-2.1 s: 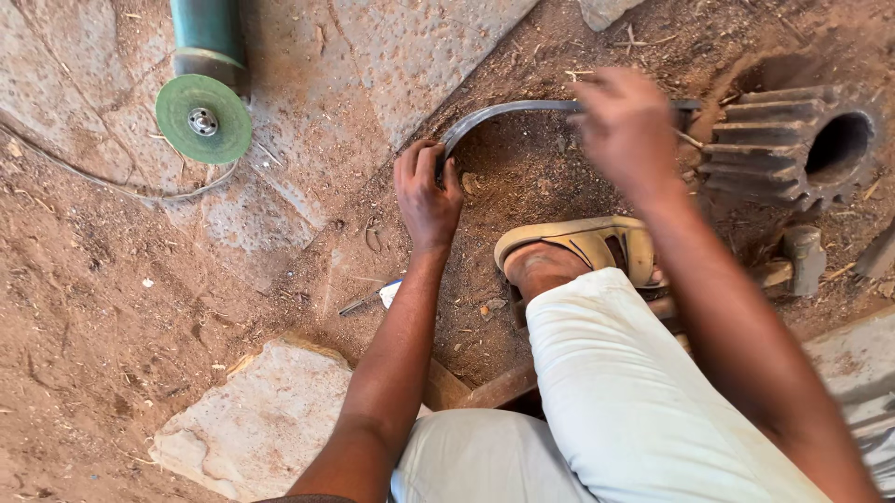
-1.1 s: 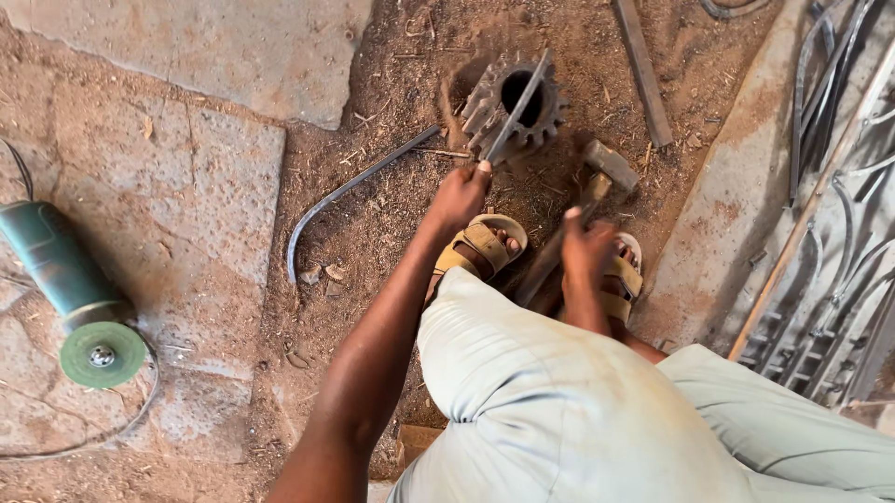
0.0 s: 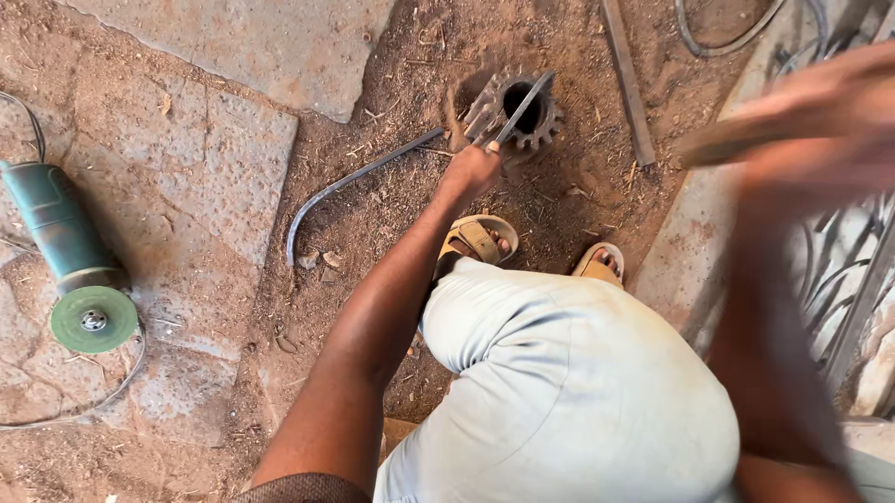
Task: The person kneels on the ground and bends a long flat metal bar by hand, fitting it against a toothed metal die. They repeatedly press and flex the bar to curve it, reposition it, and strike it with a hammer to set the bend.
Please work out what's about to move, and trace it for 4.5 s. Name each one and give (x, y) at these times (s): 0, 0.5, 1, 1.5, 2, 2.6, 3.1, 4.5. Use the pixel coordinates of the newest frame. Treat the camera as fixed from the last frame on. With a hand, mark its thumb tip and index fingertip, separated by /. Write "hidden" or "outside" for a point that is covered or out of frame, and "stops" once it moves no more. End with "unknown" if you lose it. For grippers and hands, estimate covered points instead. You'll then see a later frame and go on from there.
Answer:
curved flat metal bar: (515, 117) (516, 110) (510, 115) (514, 113) (502, 120) (504, 121) (495, 122) (502, 111)
wooden-handled hammer: (783, 123) (720, 77) (557, 117) (728, 73) (819, 55) (571, 170) (597, 174) (583, 87)
left hand: (499, 139)/(485, 163) (501, 129)/(490, 152) (503, 139)/(493, 147) (492, 138)/(479, 163) (470, 161)/(457, 184) (470, 154)/(452, 172) (436, 138)/(433, 150) (446, 134)/(448, 120)
right hand: (751, 101)/(764, 79) (694, 83)/(689, 90) (554, 165)/(562, 173) (643, 97)/(675, 78) (797, 34)/(785, 22) (564, 197)/(549, 196) (583, 204)/(581, 216) (579, 126)/(591, 132)

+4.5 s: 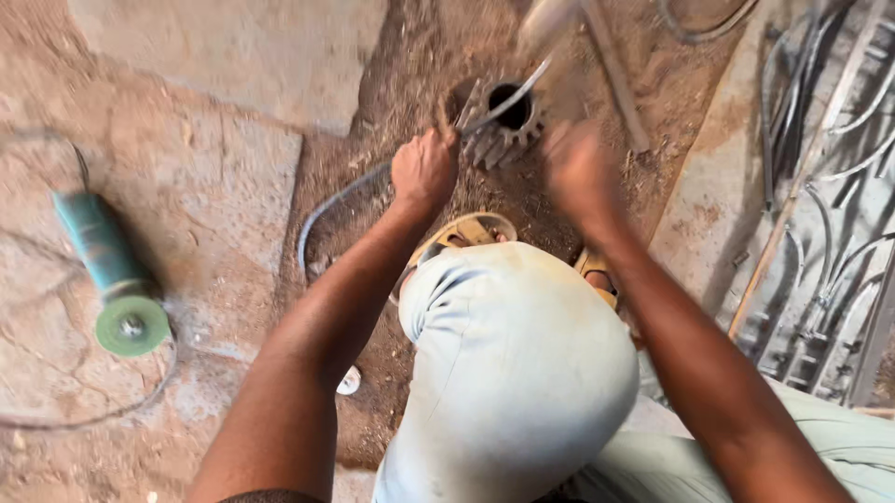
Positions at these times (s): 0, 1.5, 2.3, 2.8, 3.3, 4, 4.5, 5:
curved flat metal bar: (492, 115) (348, 178) (359, 193) (363, 194) (361, 192) (382, 184) stops
wooden-handled hammer: (562, 84) (417, 201) stops
left hand: (441, 140)/(442, 127) (306, 270)/(277, 256) (318, 273)/(309, 270) (323, 273)/(315, 271) (324, 274)/(302, 271) (322, 250)/(313, 246) (321, 248)/(309, 243) (327, 243)/(316, 238)
right hand: (563, 121)/(577, 127) (374, 161)/(364, 163) (384, 178)/(375, 176) (384, 173)/(382, 174) (405, 173)/(393, 155) (434, 145)/(431, 143) (438, 150)/(440, 143) (445, 138)/(449, 138)

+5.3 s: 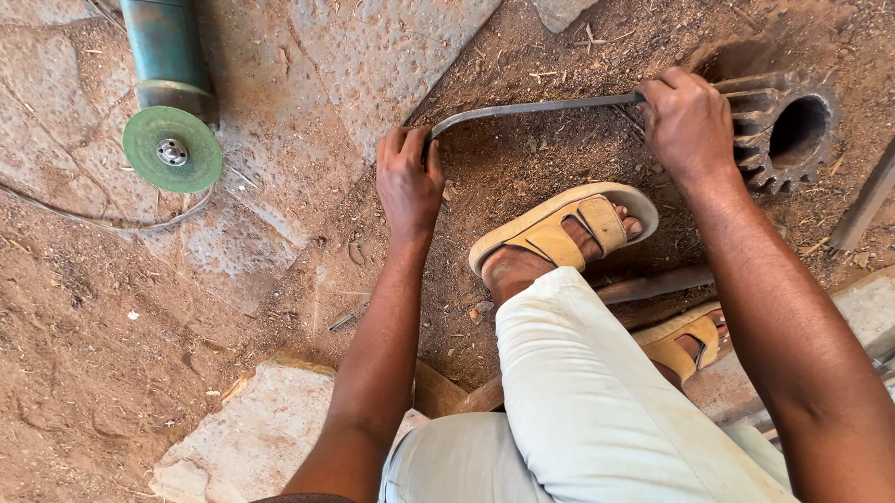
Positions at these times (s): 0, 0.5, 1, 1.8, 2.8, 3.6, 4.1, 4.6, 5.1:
curved flat metal bar: (545, 105) (538, 106) (550, 67) (720, 128) (729, 120) (736, 119) (746, 118) (752, 117) (818, 74)
wooden-handled hammer: (692, 278) (692, 278) (692, 278) (689, 262) outside (846, 265) (876, 174) (836, 186) (700, 275)
left hand: (433, 144)/(425, 133) (431, 150)/(419, 133) (497, 75)/(497, 40) (641, 167)/(620, 192) (675, 141)/(625, 175) (689, 138)/(646, 156) (700, 138)/(660, 152) (705, 135)/(656, 153) (699, 154)/(698, 140)
right hand: (643, 95)/(646, 90) (603, 103)/(600, 90) (588, 102)/(594, 79) (652, 247)/(666, 270) (883, 203)/(889, 190) (816, 288)/(777, 287) (844, 200)/(870, 183) (814, 215)/(777, 210) (704, 216)/(721, 206)

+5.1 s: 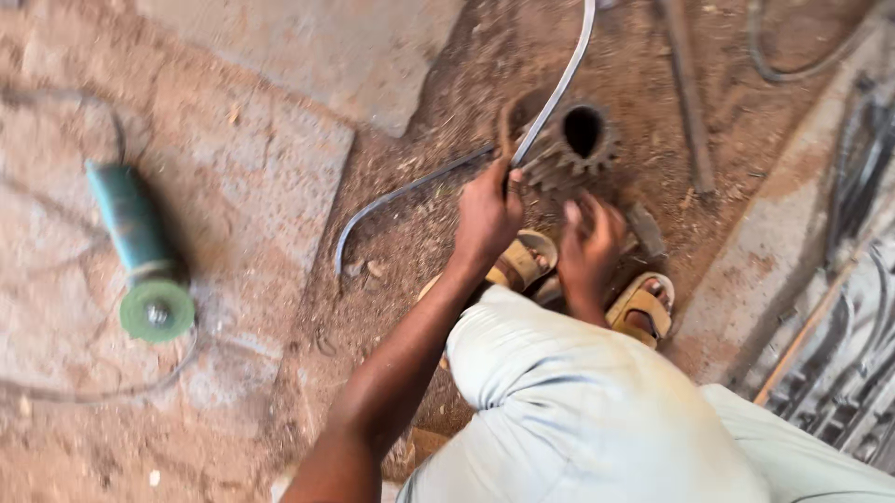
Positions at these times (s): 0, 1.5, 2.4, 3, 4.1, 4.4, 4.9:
curved flat metal bar: (554, 98) (412, 191) (408, 194) (409, 194) (406, 197) (414, 194) (424, 184)
left hand: (518, 173)/(516, 164) (353, 258)/(342, 252) (361, 278)/(342, 269) (353, 277)/(347, 277) (354, 271)/(341, 270) (354, 259)/(341, 250) (351, 241)/(342, 235)
right hand: (571, 212)/(585, 201) (428, 187)/(428, 179) (451, 166)/(452, 168) (456, 168)/(452, 169) (440, 181)/(439, 176) (439, 181)/(438, 175) (482, 158)/(483, 152)

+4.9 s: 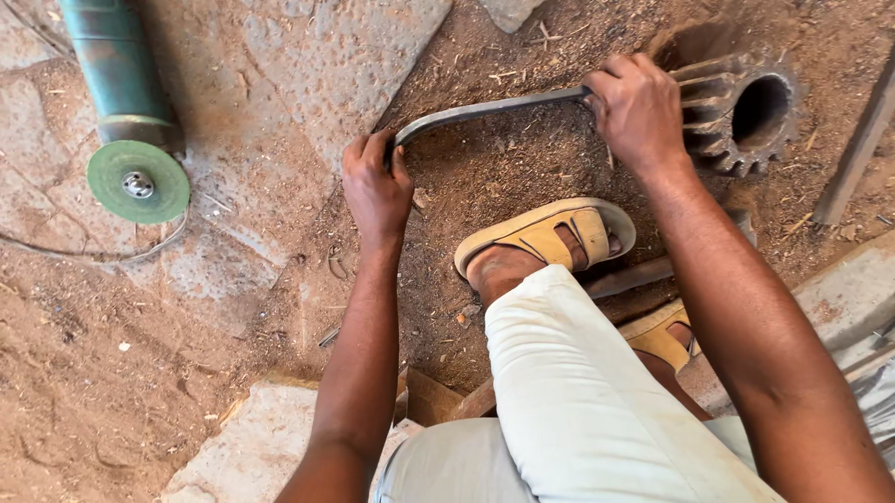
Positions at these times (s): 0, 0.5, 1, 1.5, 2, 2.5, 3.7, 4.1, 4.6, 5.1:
curved flat metal bar: (506, 103) (506, 105) (501, 106) (498, 106) (509, 105) (517, 105) (474, 103) (491, 102) (499, 105) (500, 109)
left hand: (397, 148)/(388, 136) (400, 153)/(392, 142) (403, 157)/(395, 150) (393, 149)/(394, 146) (410, 154)/(397, 153) (404, 154)/(392, 152) (375, 155)/(369, 146) (371, 142)/(375, 132) (343, 178)/(344, 169) (400, 204)/(382, 179)
right hand: (588, 92)/(592, 85) (590, 77)/(591, 83) (597, 79)/(598, 83) (603, 85)/(602, 86) (605, 90)/(603, 88) (665, 48)/(652, 43) (601, 59)/(593, 70) (621, 68)/(600, 56) (643, 78)/(640, 64) (642, 80)/(640, 61)

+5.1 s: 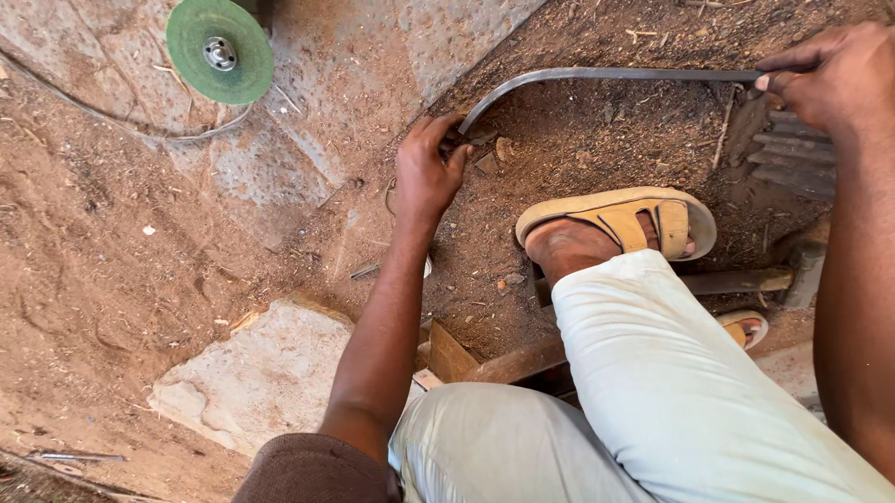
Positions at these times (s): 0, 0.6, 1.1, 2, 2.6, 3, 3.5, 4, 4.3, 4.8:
curved flat metal bar: (601, 73) (617, 77) (620, 79) (599, 77) (599, 76) (597, 74) outside (838, 121) (855, 104) (854, 95)
wooden-handled hammer: (741, 281) (741, 281) (741, 281) (741, 281) (741, 281) (741, 281) (741, 281) (741, 281) (736, 274) (867, 323)
left hand: (470, 150)/(460, 118) (516, 108)/(506, 71) (536, 85)/(533, 75) (445, 94)/(442, 79) (431, 137)/(432, 132) (471, 198)/(472, 192) (606, 146)/(603, 109) (725, 162)/(692, 164) (761, 144)/(713, 151) (762, 129)/(703, 137)
right hand: (759, 79)/(765, 58) (764, 94)/(775, 72) (757, 86)/(755, 65) (758, 85)/(758, 68) (701, 85)/(717, 56) (563, 84)/(564, 68) (682, 15)/outside (804, 223)/(822, 219) (678, 244)/(684, 265) (771, 289)/(751, 279)

